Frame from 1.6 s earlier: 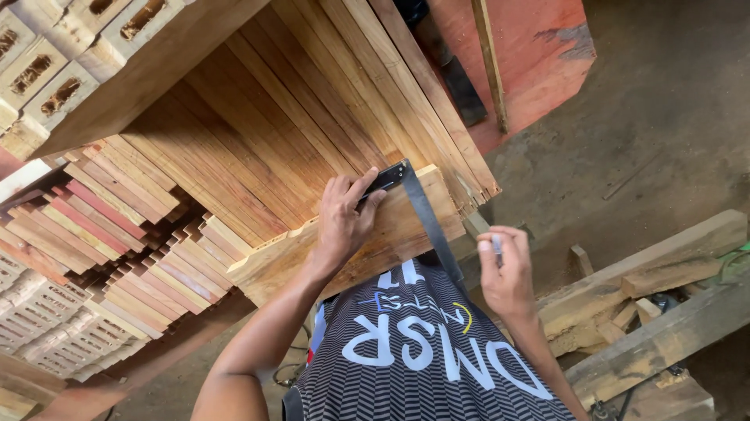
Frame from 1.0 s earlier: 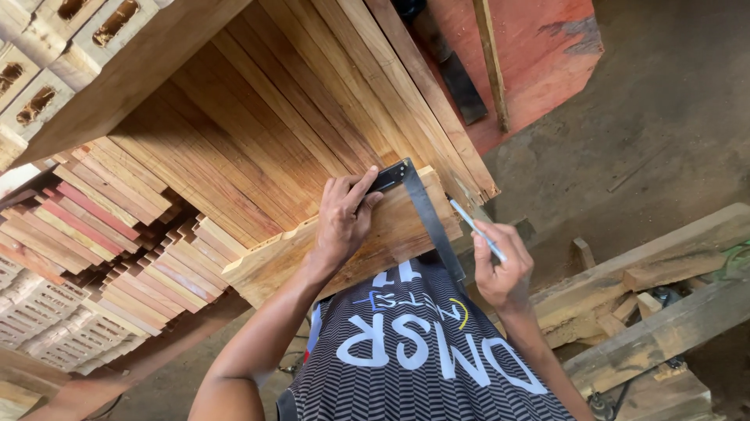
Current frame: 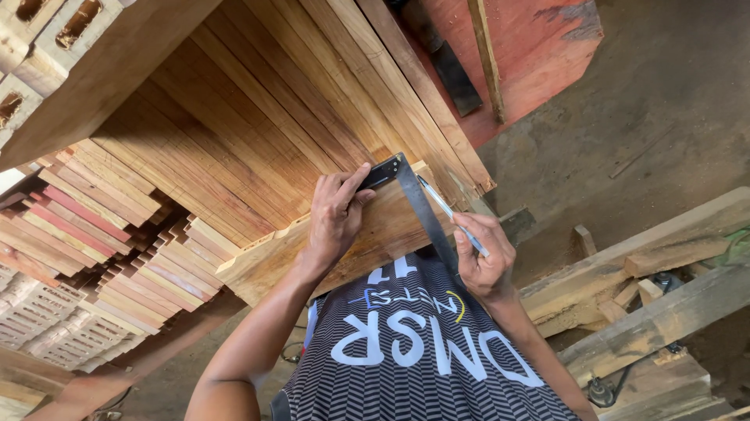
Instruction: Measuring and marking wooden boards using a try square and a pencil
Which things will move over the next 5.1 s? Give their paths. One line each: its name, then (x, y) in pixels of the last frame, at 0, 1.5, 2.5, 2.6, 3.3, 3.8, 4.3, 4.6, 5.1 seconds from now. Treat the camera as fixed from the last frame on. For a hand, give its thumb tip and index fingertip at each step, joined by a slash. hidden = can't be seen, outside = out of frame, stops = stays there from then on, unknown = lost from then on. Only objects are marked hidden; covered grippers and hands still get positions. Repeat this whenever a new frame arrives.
metal try square with black handle: (415, 195) (415, 197) (460, 223) (487, 203) (431, 186) (453, 270) (395, 139) outside outside
light blue pen: (452, 215) (456, 228) (501, 275) (500, 245) (440, 197) (467, 287) hidden hidden hidden
wooden board with mortise slots: (354, 240) (351, 238) (327, 286) (329, 263) (331, 238) (330, 246) (222, 99) (170, 23) (170, 7)
left hand: (373, 192)/(369, 167) (372, 192)/(368, 168) (291, 290)/(276, 279) (235, 311)/(215, 314) (225, 301)/(234, 294) (238, 356)/(197, 343) (122, 287)/(21, 274) (77, 208)/outside (77, 196)/outside
right hand: (459, 230)/(454, 216) (462, 240)/(456, 227) (462, 262)/(467, 263) (465, 232)/(476, 245) (428, 194)/(438, 199) (434, 269)/(436, 290) (374, 140)/(374, 164) outside outside

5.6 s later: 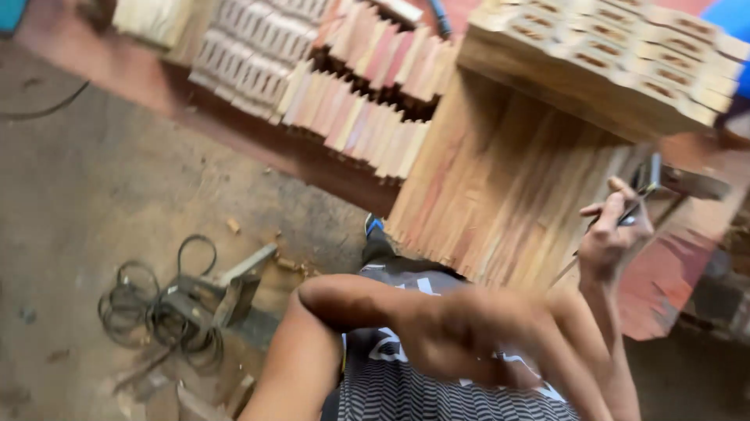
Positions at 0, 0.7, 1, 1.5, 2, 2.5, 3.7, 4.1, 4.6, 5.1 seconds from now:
metal try square with black handle: (639, 199) (392, 143) (347, 129) (334, 130) (416, 146) (603, 281) (632, 341) (635, 398) (604, 351) (581, 318)
light blue pen: (627, 220) (388, 165) (342, 147) (328, 147) (436, 234) (555, 329) hidden (613, 419) (634, 375) (572, 375)
wooden board with mortise slots: (150, 18) (150, 18) (150, 18) outside (292, 52) (473, 218) (484, 243) (472, 234) (485, 249) (482, 249)
left hand: (365, 329)/(427, 297) (182, 53)/(213, 45) outside outside (260, 113)/(240, 42) (411, 214)/(456, 218) (459, 244)/(515, 220) (551, 291)/(573, 290) (602, 299)/(620, 290) (582, 276)/(585, 263)
right hand: (622, 192)/(610, 180) (383, 140)/(378, 128) (337, 121)/(339, 114) (326, 122)/(327, 116) (393, 124)/(407, 121) (561, 263)/(574, 282) (610, 319)/(620, 320) (627, 394)/(621, 374) (636, 347)/(596, 338) (562, 349)/(546, 342)

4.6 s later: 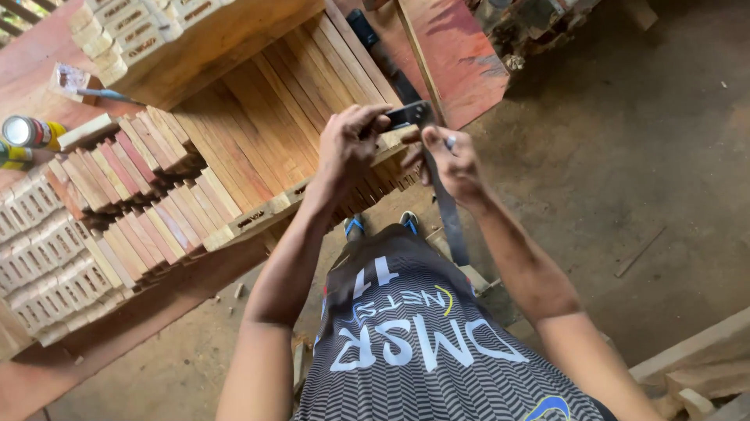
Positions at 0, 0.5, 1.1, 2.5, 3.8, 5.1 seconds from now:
metal try square with black handle: (429, 152) (408, 149) (411, 152) (410, 155) (409, 154) (534, 112)
light blue pen: (450, 143) (451, 187) (455, 195) (437, 136) (429, 136) (520, 178)
wooden board with mortise slots: (302, 193) (309, 192) (319, 182) (311, 185) (307, 186) (317, 185)
left hand: (390, 125)/(391, 105) (370, 127)/(362, 117) (378, 133)/(371, 118) (375, 133)/(368, 120) (374, 136)/(366, 119) (315, 204)/(317, 154)
right hand: (424, 127)/(408, 153) (423, 182)/(413, 190) (432, 190)/(423, 185) (441, 149)/(432, 134) (433, 150)/(424, 137) (525, 144)/(518, 148)

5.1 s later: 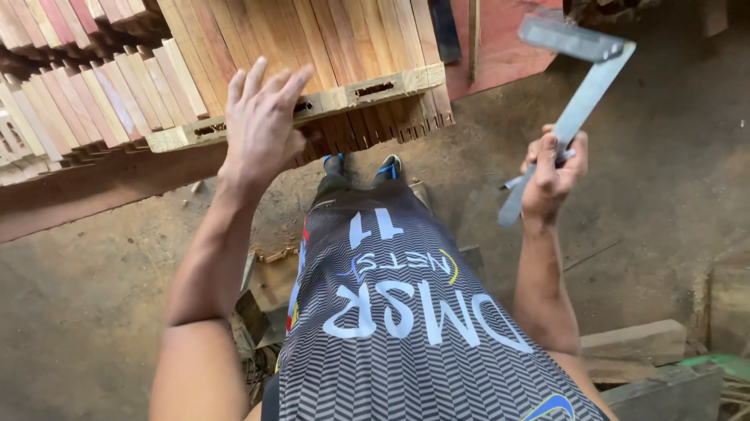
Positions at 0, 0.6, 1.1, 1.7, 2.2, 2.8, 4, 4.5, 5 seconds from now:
metal try square with black handle: (582, 103) (548, 166) (560, 150) (555, 151) (565, 152) (554, 132) (389, 54) (397, 47) (400, 38)
light blue pen: (533, 173) (536, 194) (547, 188) (543, 190) (542, 190) (540, 191) (425, 108) (436, 91) (493, 55)
wooden board with mortise slots: (302, 108) (316, 132) (307, 120) (297, 103) (247, 58) (284, 114) (259, 52) (265, 31) (271, 27)
left hand: (295, 129)/(311, 67) (305, 164)/(331, 128) (301, 139)/(311, 117) (286, 91)/(305, 101) (297, 111)/(277, 98) (277, 141)/(288, 110) (344, 37)/(349, 4) (348, 31)/(354, 1) (351, 38)/(357, 3)
right hand: (557, 137)/(545, 138) (527, 182)/(526, 189) (542, 169)/(531, 169) (536, 172)/(524, 173) (547, 171)/(530, 175) (533, 162)/(512, 170) (401, 94)/(399, 109) (410, 82)/(409, 85) (512, 54)/(491, 63)

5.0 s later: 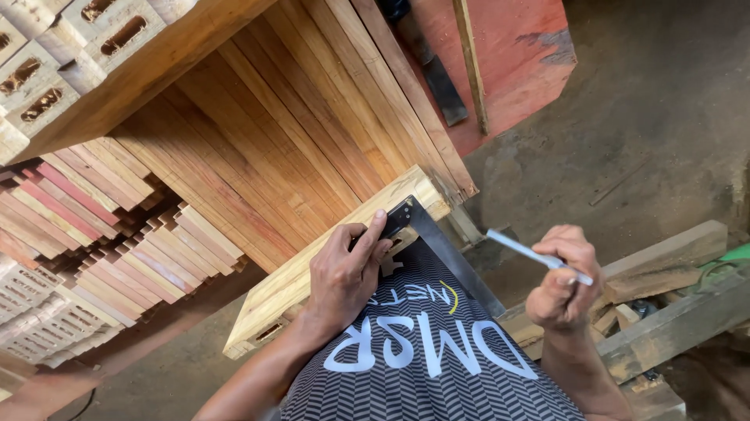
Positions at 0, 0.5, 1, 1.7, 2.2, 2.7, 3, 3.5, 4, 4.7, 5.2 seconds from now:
metal try square with black handle: (436, 237) (438, 234) (439, 233) (438, 234) (437, 234) (439, 238) (438, 238) (438, 245) (572, 312) (622, 264) (493, 231)
light blue pen: (537, 256) (488, 253) (488, 252) (486, 254) (484, 256) (490, 269) (494, 266) (501, 296) (562, 344) (628, 317) (522, 291)
wooden board with mortise slots: (316, 267) (320, 264) (323, 264) (322, 265) (323, 265) (323, 268) (322, 271) (324, 283) (341, 334) (368, 324) (328, 284)
left hand: (387, 241)/(386, 215) (388, 239)/(387, 212) (388, 238)/(389, 213) (387, 239)/(387, 213) (387, 239)/(387, 214) (388, 240)/(389, 216) (387, 240)/(388, 217) (388, 245)/(388, 221) (507, 324)/(520, 311) (352, 305)/(340, 280) (327, 255)/(319, 229)
right hand: (562, 280)/(533, 248) (509, 279)/(496, 260) (507, 278)/(494, 261) (506, 282)/(492, 262) (500, 284)/(487, 266) (503, 295)/(488, 278) (509, 294)/(492, 274) (513, 326)/(497, 298) (546, 362)/(531, 291) (613, 301)/(603, 289) (505, 269)/(505, 263)

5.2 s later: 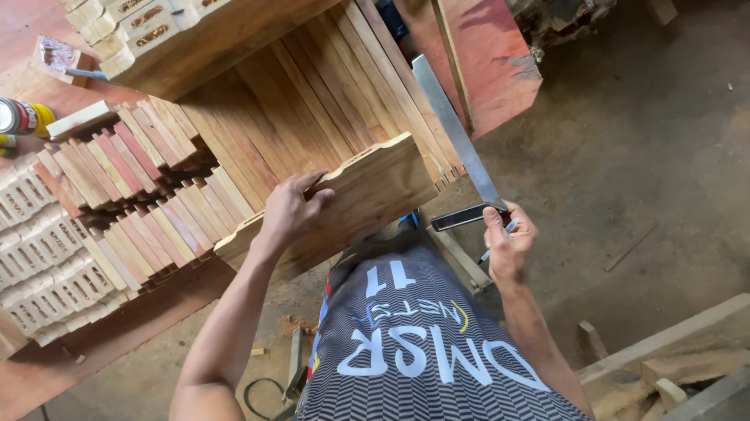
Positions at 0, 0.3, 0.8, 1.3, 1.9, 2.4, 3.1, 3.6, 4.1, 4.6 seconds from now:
metal try square with black handle: (476, 170) (458, 164) (433, 167) (384, 153) (382, 134) (388, 133) stops
light blue pen: (509, 228) (487, 227) (466, 223) (430, 205) (481, 130) (428, 126) (412, 125) (411, 127) (410, 124) (415, 128)
wooden board with mortise slots: (328, 210) (327, 204) (305, 187) (315, 176) (323, 161) (329, 163) stops
left hand: (331, 195)/(326, 174) (330, 186)/(320, 171) (394, 202)/(413, 180) (351, 129)/(352, 124) (354, 127)/(355, 110) (363, 129)/(356, 115) stops
right hand: (490, 206)/(491, 203) (472, 205)/(474, 201) (424, 202)/(451, 193) (413, 201)/(418, 202) (486, 127)/(482, 134) (438, 136)/(436, 126) (419, 134)/(413, 127) stops

